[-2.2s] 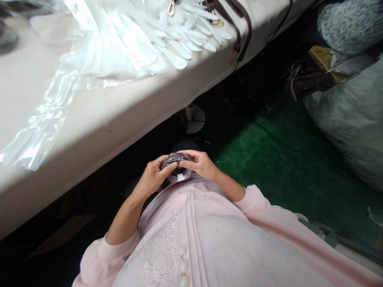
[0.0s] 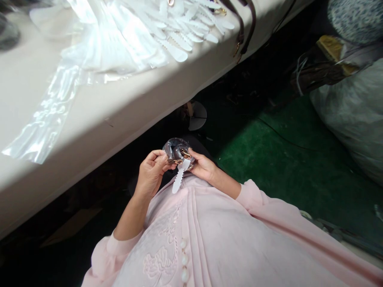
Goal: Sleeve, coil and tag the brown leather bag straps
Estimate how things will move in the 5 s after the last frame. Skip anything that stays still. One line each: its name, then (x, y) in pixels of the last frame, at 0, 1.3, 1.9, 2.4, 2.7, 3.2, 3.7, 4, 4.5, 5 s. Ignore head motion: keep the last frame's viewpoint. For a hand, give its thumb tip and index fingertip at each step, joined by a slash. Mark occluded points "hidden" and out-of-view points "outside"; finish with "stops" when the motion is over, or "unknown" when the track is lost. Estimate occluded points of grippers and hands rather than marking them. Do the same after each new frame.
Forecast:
left hand: (169, 156)/(165, 155) (177, 161)/(173, 158) (176, 159)/(171, 158) (183, 163)/(179, 162) (185, 165)/(180, 161) (174, 162)/(172, 162) (180, 166)/(175, 165) (179, 170)/(174, 168) (176, 170)/(174, 172) (176, 169)/(171, 171)
right hand: (187, 148)/(184, 151) (188, 150)/(184, 152) (188, 149)/(189, 154) (187, 149)/(189, 154) (187, 150)/(189, 155) (187, 149)/(188, 154) (183, 152)/(186, 157) (182, 154)/(184, 157) (179, 159)/(181, 161) (179, 161)/(180, 161)

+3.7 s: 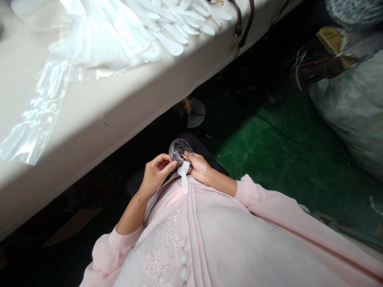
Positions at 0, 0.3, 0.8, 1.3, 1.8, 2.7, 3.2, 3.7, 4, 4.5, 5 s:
coiled strap in clear sleeve with white tag: (180, 153) (179, 154) (177, 158) (177, 157) (178, 158) (182, 151) (177, 162) (163, 158) (164, 161) (169, 168) (170, 168)
left hand: (178, 163)/(173, 162) (178, 168)/(173, 166) (175, 168)/(172, 170) (175, 167)/(170, 169) (176, 167)/(172, 169) (171, 161)/(170, 153) (171, 153)/(178, 152) (157, 152)/(157, 160) (158, 155)/(157, 164) (166, 157)/(163, 170) (169, 158)/(165, 166)
right hand: (181, 150)/(185, 154) (180, 151)/(183, 155) (178, 157)/(179, 159) (178, 159)/(179, 159) (179, 155)/(182, 157) (185, 146)/(184, 147) (177, 157)/(175, 157) (184, 171)/(182, 165) (184, 171)/(182, 172) (189, 175)/(185, 179) (188, 169)/(185, 169)

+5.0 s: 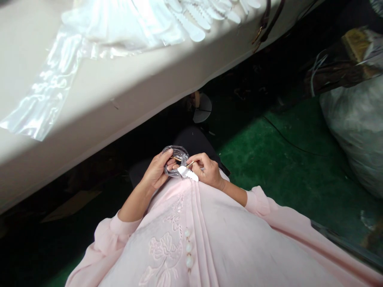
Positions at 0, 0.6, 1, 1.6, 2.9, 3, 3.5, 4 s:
coiled strap in clear sleeve with white tag: (175, 160) (172, 160) (170, 162) (169, 149) (194, 152) (196, 153) (196, 151) (191, 150)
left hand: (175, 150)/(171, 157) (166, 150)/(162, 157) (164, 152)/(158, 162) (167, 143)/(163, 153) (186, 148)/(183, 144) (189, 158)/(192, 147) (196, 164)/(204, 153) (192, 154)/(194, 155)
right hand: (193, 163)/(190, 163) (192, 166)/(185, 170) (198, 156)/(195, 157) (187, 159)/(191, 159) (202, 162)/(200, 163) (202, 161)/(202, 162) (201, 157)/(198, 158) (191, 158)/(194, 162)

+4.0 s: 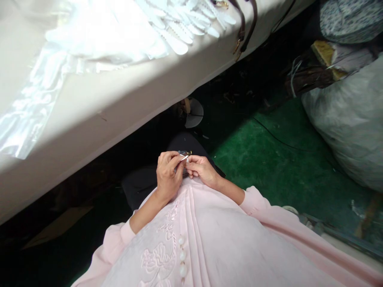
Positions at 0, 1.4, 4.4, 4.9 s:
coiled strap in clear sleeve with white tag: (183, 156) (177, 41) hidden hidden
brown leather strap with gold buckle: hidden hidden (167, 81) (227, 82)
left hand: (184, 160)/(187, 161) outside (151, 106)/(173, 106) unknown
right hand: (183, 164)/(187, 168) (168, 87)/(168, 70) unknown

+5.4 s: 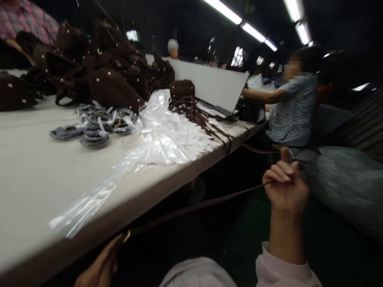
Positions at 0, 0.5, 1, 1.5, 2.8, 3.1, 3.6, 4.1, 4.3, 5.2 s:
brown leather strap with gold buckle: (200, 206) (186, 217) (195, 237) (194, 242) (190, 256) (190, 259) (189, 251) (190, 249) (188, 247) (182, 259)
left hand: (114, 248)/(120, 234) (146, 243)/(156, 233) (152, 246)/(156, 242) (180, 260)/(179, 257) (190, 268)/(187, 261) (189, 268)/(187, 262) (191, 258)/(189, 246) (183, 248)/(183, 243) (168, 245)/(172, 241) (136, 231)/(145, 231)
right hand: (294, 161)/(289, 150) (192, 225)/(187, 219) (187, 250)/(183, 244) (189, 253)/(182, 247) (191, 259)/(190, 251) (192, 259)/(191, 253) (192, 252)/(191, 247) (196, 247)/(195, 244) (202, 241)/(203, 241) (196, 269)/(196, 267)

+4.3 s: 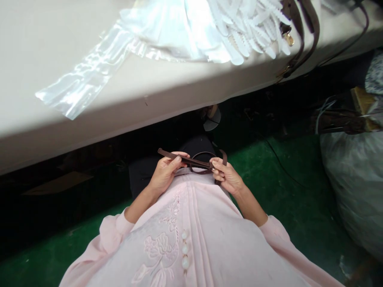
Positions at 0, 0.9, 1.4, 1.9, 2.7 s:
brown leather strap with gold buckle: (199, 163) (192, 169) (190, 160) (191, 162) (187, 160)
left hand: (181, 158)/(184, 155) (148, 138)/(158, 141) (161, 140)/(169, 144) (164, 147)/(164, 145) (183, 157)/(184, 153)
right hand: (213, 163)/(212, 162) (201, 176)/(201, 175) (196, 165)/(196, 165) (195, 167)/(191, 161) (190, 160)/(190, 164)

